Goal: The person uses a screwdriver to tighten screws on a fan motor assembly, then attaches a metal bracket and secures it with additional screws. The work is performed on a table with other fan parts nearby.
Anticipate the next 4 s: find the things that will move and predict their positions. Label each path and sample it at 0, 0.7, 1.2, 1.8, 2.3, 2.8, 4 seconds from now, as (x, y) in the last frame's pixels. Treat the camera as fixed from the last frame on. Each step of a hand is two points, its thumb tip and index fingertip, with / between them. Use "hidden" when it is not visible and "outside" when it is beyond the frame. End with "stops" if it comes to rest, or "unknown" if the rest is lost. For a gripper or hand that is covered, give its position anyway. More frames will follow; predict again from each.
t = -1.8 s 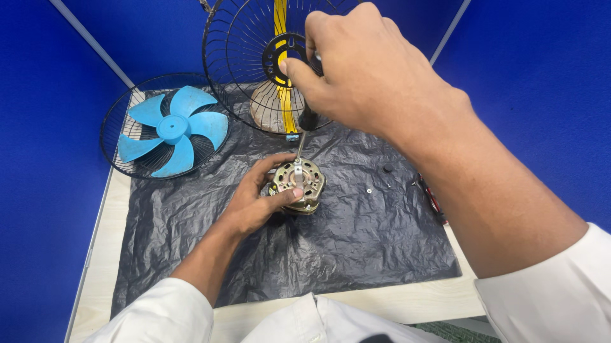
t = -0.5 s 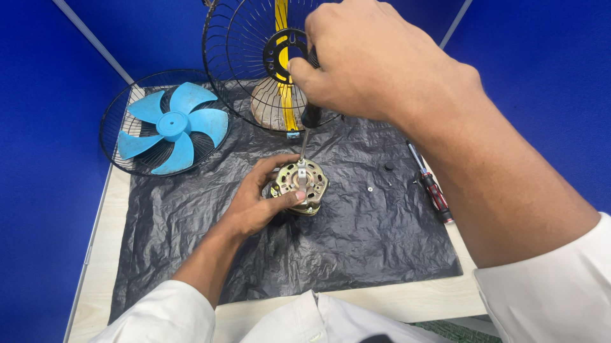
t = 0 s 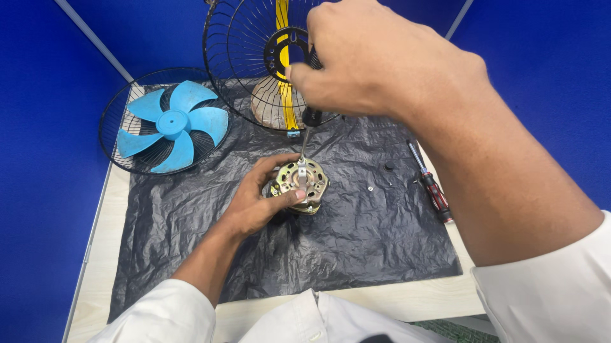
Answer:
black-handled screwdriver: (312, 113) (310, 112) (309, 119) (302, 132) (302, 132) (300, 131) (303, 116)
right hand: (310, 73)/(338, 65) (296, 66)/(328, 56) (292, 71)/(322, 59) (303, 86)/(318, 51) (300, 87)/(315, 56) (299, 86)/(313, 70) (298, 80)/(322, 66)

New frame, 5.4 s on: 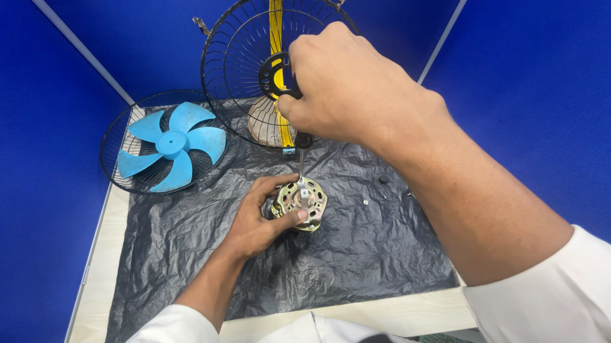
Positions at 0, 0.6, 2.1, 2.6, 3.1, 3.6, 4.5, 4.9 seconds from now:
metal fan motor: (301, 204) (300, 203) (299, 198) (300, 194) (296, 191) (267, 171) (275, 175) (302, 176)
black-handled screwdriver: (304, 139) (304, 149) (356, 203) (357, 208) (355, 208) (353, 208) (358, 221) (358, 221)
left hand: (306, 218)/(297, 181) (305, 218)/(296, 180) (298, 206)/(294, 175) (313, 224)/(294, 171) (311, 217)/(286, 166) (260, 163)/(262, 165) (279, 175)/(257, 162) (311, 180)/(277, 152)
right hand: (292, 103)/(316, 83) (308, 119)/(316, 82) (369, 217)/(375, 202) (369, 226)/(368, 203) (368, 227)/(366, 203) (371, 220)/(373, 203) (368, 193)/(371, 179) (314, 202)/(322, 147)

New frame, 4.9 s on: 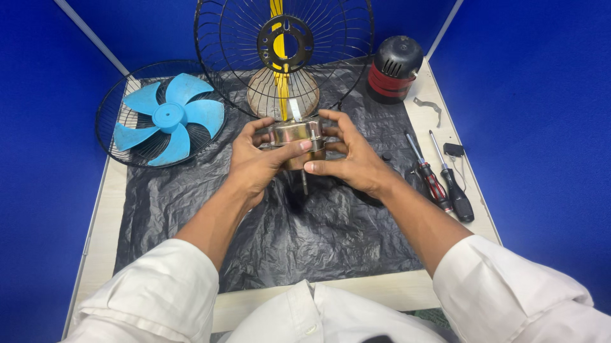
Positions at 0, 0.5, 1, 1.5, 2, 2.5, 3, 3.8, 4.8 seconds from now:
metal fan motor: (298, 143) (297, 151) (295, 156) (290, 155) (289, 160) (289, 156) (297, 156) (293, 154) (273, 155)
small screw: hidden hidden hidden hidden (413, 165) hidden hidden (334, 142) hidden
left hand: (306, 146)/(272, 119) (310, 159)/(280, 118) (307, 164)/(282, 125) (304, 167)/(265, 131) (302, 175)/(282, 148) (306, 175)/(275, 141) (314, 177)/(282, 142) (311, 176)/(274, 141) (294, 171)/(259, 144)
right hand: (309, 168)/(319, 113) (314, 146)/(311, 127) (311, 147)/(308, 136) (379, 145)/(376, 136) (422, 161)/(416, 154) (416, 174)/(405, 165) (367, 145)/(366, 138) (335, 148)/(334, 139) (456, 152)/(451, 131)

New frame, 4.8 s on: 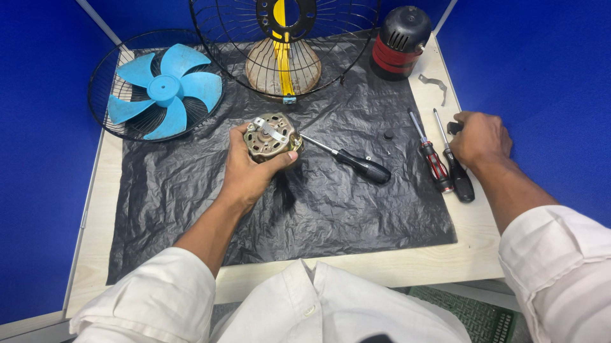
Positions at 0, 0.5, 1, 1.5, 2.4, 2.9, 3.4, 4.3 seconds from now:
metal fan motor: (272, 139) (272, 144) (278, 140) (280, 145) stops
black capacitor with wires: (454, 128) (453, 132) (426, 89) (303, 111) (292, 120) (299, 121) stops
left hand: (293, 156)/(258, 127) (283, 161)/(256, 130) (296, 161)/(268, 115) (297, 166)/(273, 122) (286, 135)/(275, 117) (284, 140)/(275, 119) (284, 139)/(276, 119) (294, 142)/(281, 121)
right hand: (461, 139)/(457, 116) (462, 142)/(456, 123) (420, 98)/(431, 85) (310, 106)/(307, 106) (295, 116)/(297, 116) (307, 102)/(305, 97) (296, 131)/(287, 126) (297, 134)/(295, 117)

